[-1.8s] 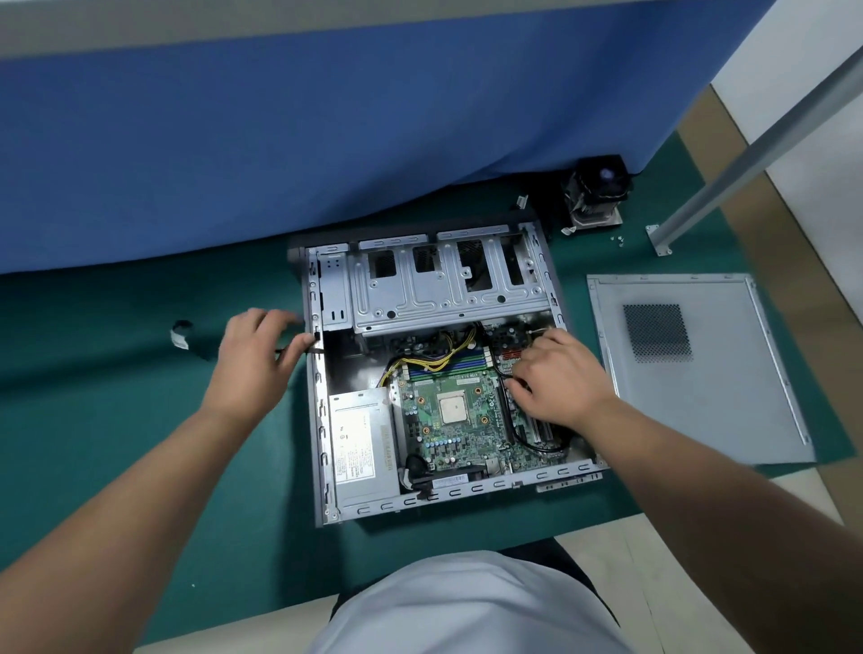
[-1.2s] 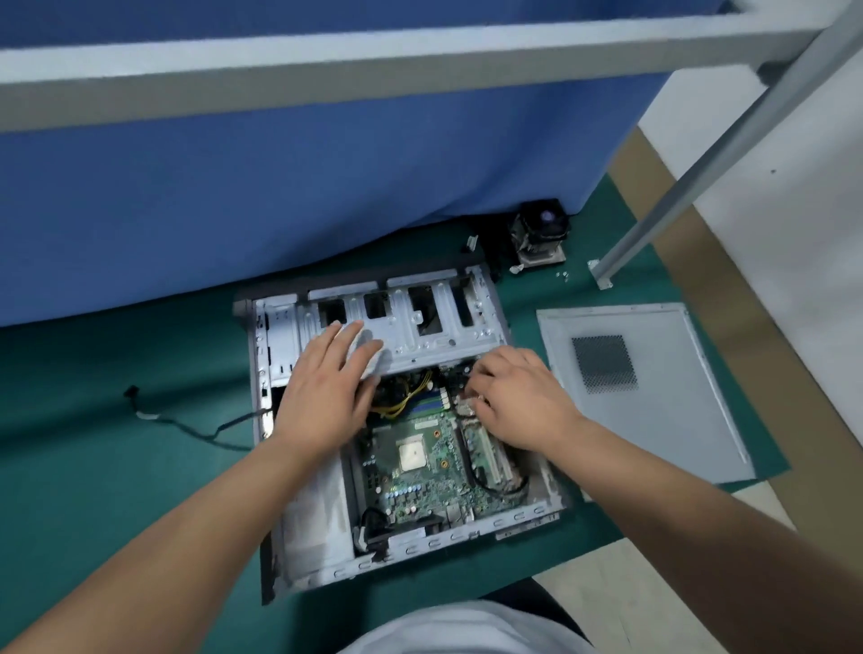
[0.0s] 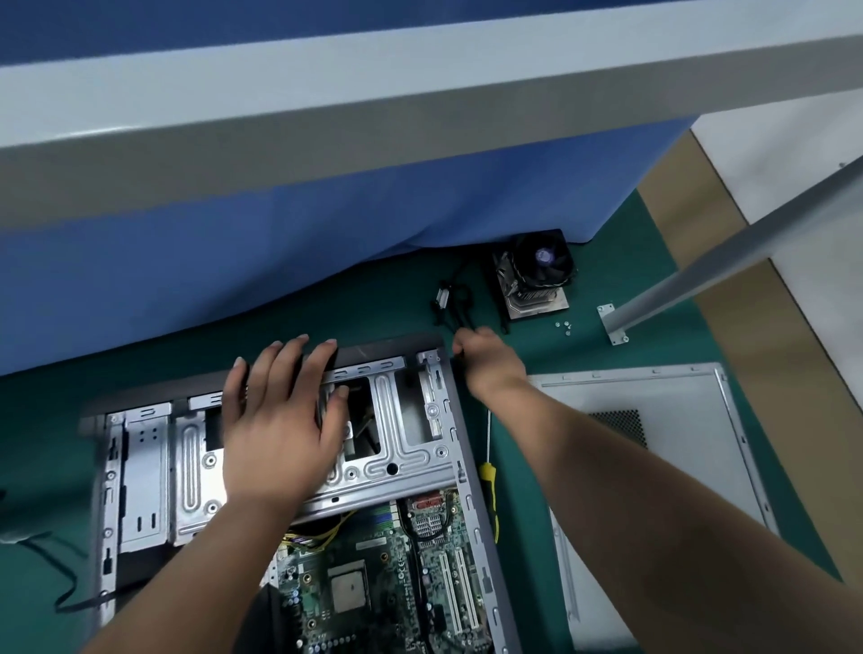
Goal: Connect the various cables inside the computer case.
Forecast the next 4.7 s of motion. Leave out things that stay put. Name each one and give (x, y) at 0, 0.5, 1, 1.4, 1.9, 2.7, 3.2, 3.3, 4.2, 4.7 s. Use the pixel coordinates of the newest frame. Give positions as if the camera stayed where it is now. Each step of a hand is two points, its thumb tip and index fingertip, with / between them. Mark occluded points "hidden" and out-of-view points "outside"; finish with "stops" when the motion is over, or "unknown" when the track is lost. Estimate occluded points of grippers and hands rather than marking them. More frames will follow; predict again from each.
black multi-connector SATA power cable: (457, 306) (488, 319) (437, 384) (322, 522) (314, 551) (318, 583) (321, 575) (321, 583) (357, 550) (403, 418)
left hand: (330, 389)/(319, 346) (331, 392)/(321, 347) (336, 392)/(343, 372) (304, 514)/(320, 527) (245, 576)/(259, 556) (261, 579)/(271, 594) (263, 617)/(282, 624) (260, 642)/(285, 643) (208, 562)/(259, 572) (168, 417)/(205, 440)
right hand: (479, 359)/(459, 355) (494, 357)/(489, 361) (452, 434)/(450, 442) (386, 556)/(377, 530) (435, 559)/(424, 531) (407, 616)/(405, 566) (434, 597)/(435, 527) (435, 588)/(436, 527) (477, 535)/(488, 495) (619, 471)/(644, 470)

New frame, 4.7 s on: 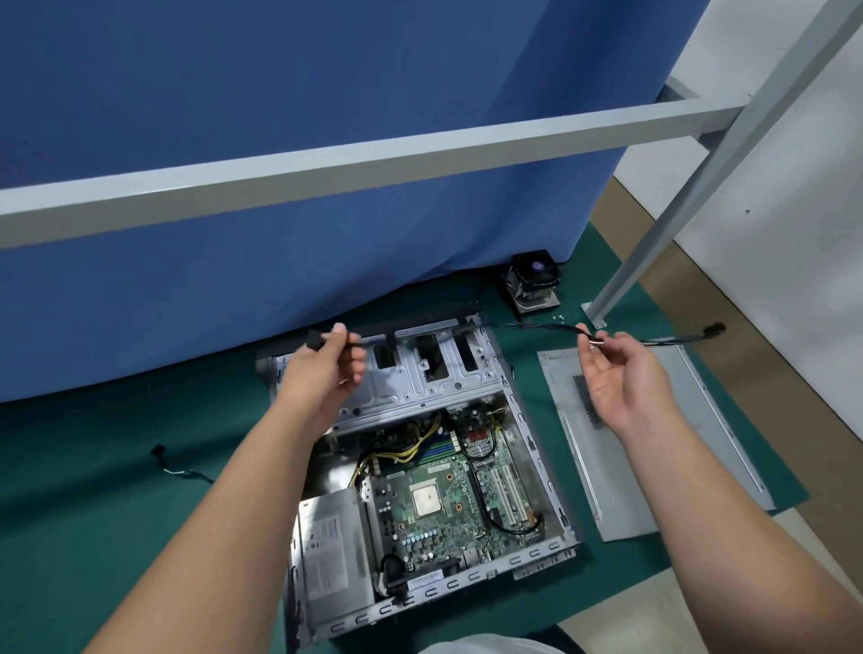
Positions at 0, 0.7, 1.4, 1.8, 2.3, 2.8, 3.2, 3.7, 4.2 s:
black multi-connector SATA power cable: (472, 322) (421, 321) (412, 349) (421, 363) (411, 370) (396, 372) (397, 385) (402, 372) (394, 375)
left hand: (342, 326)/(360, 342) (370, 312)/(355, 313) (397, 401)/(418, 405) (406, 412)/(397, 405) (400, 409)/(401, 393) (398, 386)/(398, 376) (391, 402)/(395, 388) (369, 463)/(352, 419) (363, 465)/(355, 420)
right hand: (599, 342)/(611, 336) (458, 338)/(464, 329) (427, 356)/(406, 339) (412, 402)/(406, 406) (413, 437)/(413, 442) (415, 457)/(417, 451) (425, 478)/(422, 468) (430, 430)/(435, 435) (430, 416)/(439, 426)

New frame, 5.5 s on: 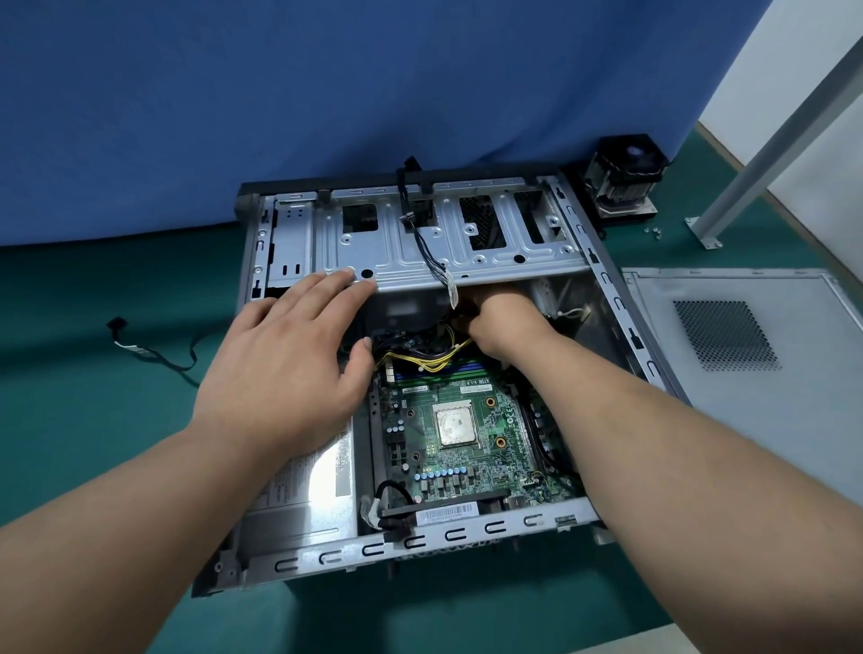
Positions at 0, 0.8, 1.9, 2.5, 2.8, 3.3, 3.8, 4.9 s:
black multi-connector SATA power cable: (418, 243) (421, 244) (420, 243) (420, 243) (420, 243) (412, 212) (386, 176) (247, 341)
left hand: (364, 337)/(367, 278) (362, 337)/(366, 276) (357, 341)/(366, 280) (357, 343)/(361, 277) (365, 339)/(362, 282) (431, 207)/(401, 224) (398, 203)/(400, 173) (174, 381)/(189, 389)
right hand: (471, 320)/(465, 313) (475, 322)/(462, 313) (529, 338)/(535, 334) (528, 351)/(535, 345) (535, 337)/(536, 284) (541, 333)/(532, 257) (543, 334)/(532, 259) (559, 332)/(533, 261)

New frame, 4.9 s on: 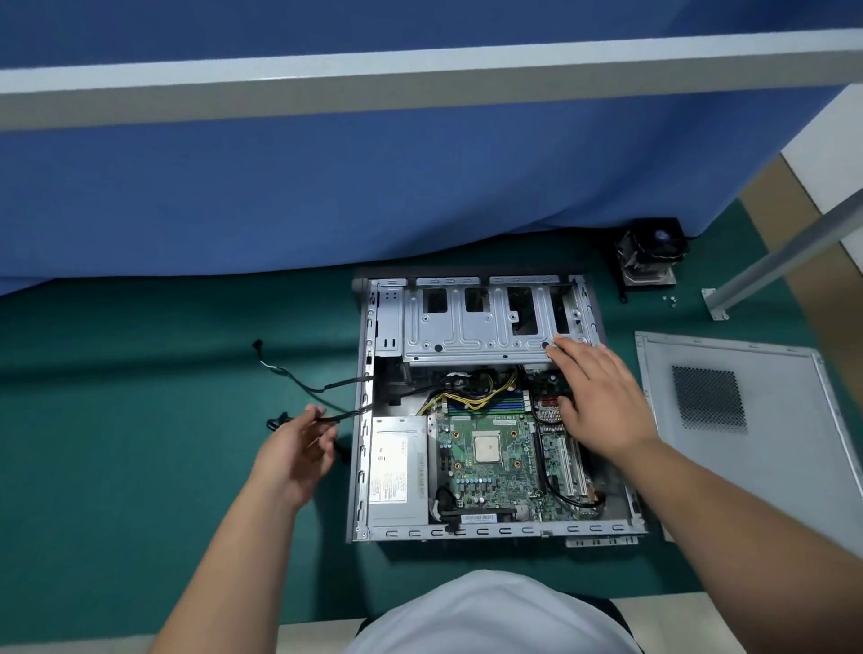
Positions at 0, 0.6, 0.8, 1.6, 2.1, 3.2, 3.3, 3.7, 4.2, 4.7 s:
flat black SATA data cable with white tag: (321, 390) (321, 390) (321, 390) (321, 390) (354, 341) (443, 353) (440, 353) (427, 340) (409, 315) (379, 318)
left hand: (316, 411)/(325, 417) (333, 361)/(327, 390) (343, 361)/(325, 380) (331, 380)/(345, 432) (375, 355)/(383, 344) (396, 373)/(421, 367) (390, 370)/(414, 365) (356, 359)/(377, 346) (368, 335)/(381, 323) (472, 372)/(477, 360)
right hand: (566, 401)/(555, 349) (568, 400)/(554, 348) (567, 400)/(554, 348) (568, 400)/(553, 347) (566, 389)/(550, 349) (541, 299)/(535, 310) (547, 312)/(545, 313) (566, 321)/(558, 326) (584, 329)/(563, 324) (545, 351)/(545, 332)

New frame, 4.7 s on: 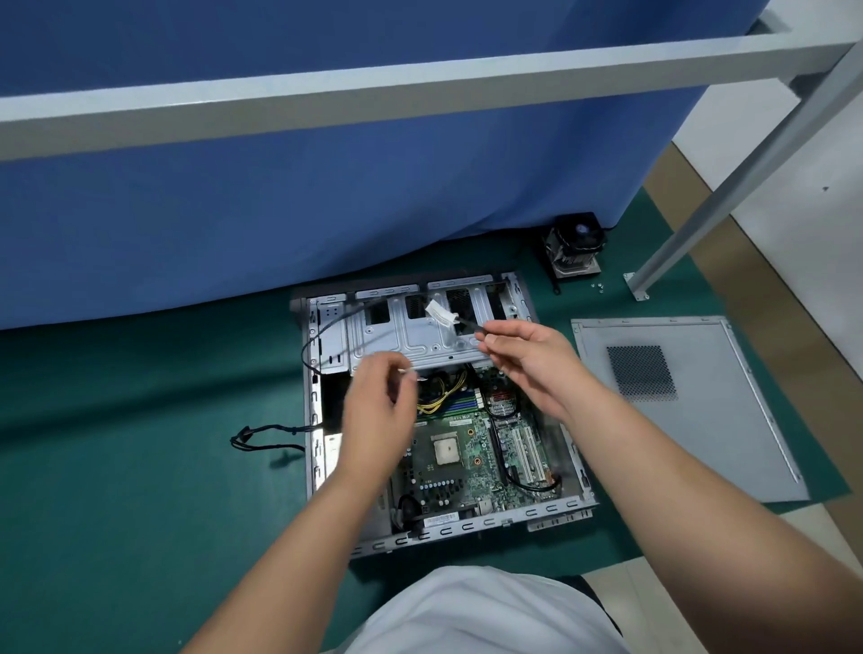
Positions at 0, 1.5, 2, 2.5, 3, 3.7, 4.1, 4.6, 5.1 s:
flat black SATA data cable with white tag: (317, 334) (322, 385) (375, 402) (394, 371) (398, 360) stops
left hand: (417, 375)/(420, 363) (473, 386)/(470, 387) (496, 407)/(498, 402) (514, 377)/(511, 378) (511, 363)/(506, 350) (510, 361)/(505, 349) (510, 363)/(507, 349) (509, 358)/(502, 342) (518, 363)/(507, 349)
right hand: (485, 346)/(482, 329) (479, 324)/(471, 292) (471, 321)/(465, 278) stops

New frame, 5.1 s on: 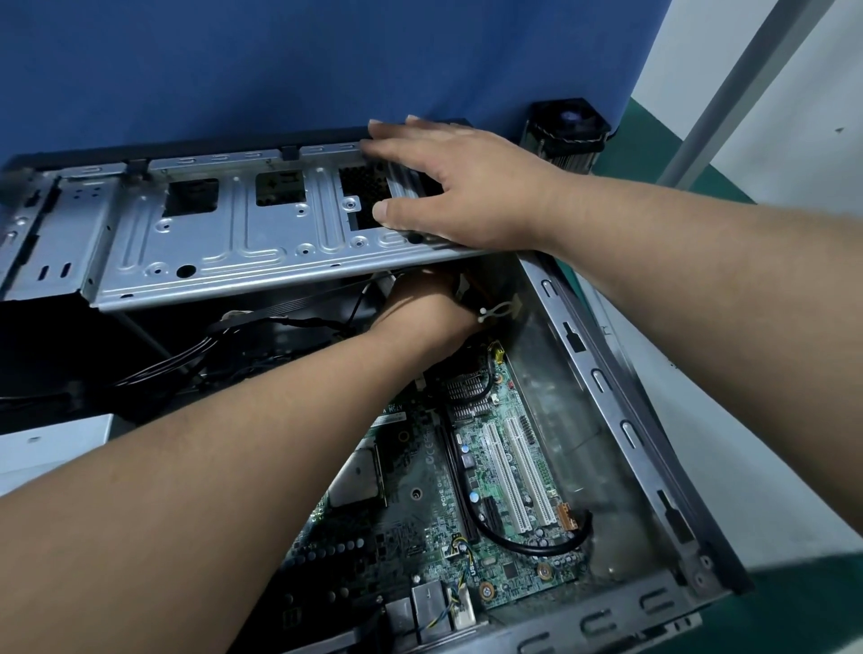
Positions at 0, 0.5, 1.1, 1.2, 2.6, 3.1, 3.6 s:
left hand: (488, 308)/(469, 290) (496, 319)/(482, 298) (493, 318)/(477, 288) (491, 318)/(477, 288) (496, 315)/(481, 291) (469, 304)/(464, 286) (463, 302)/(459, 285)

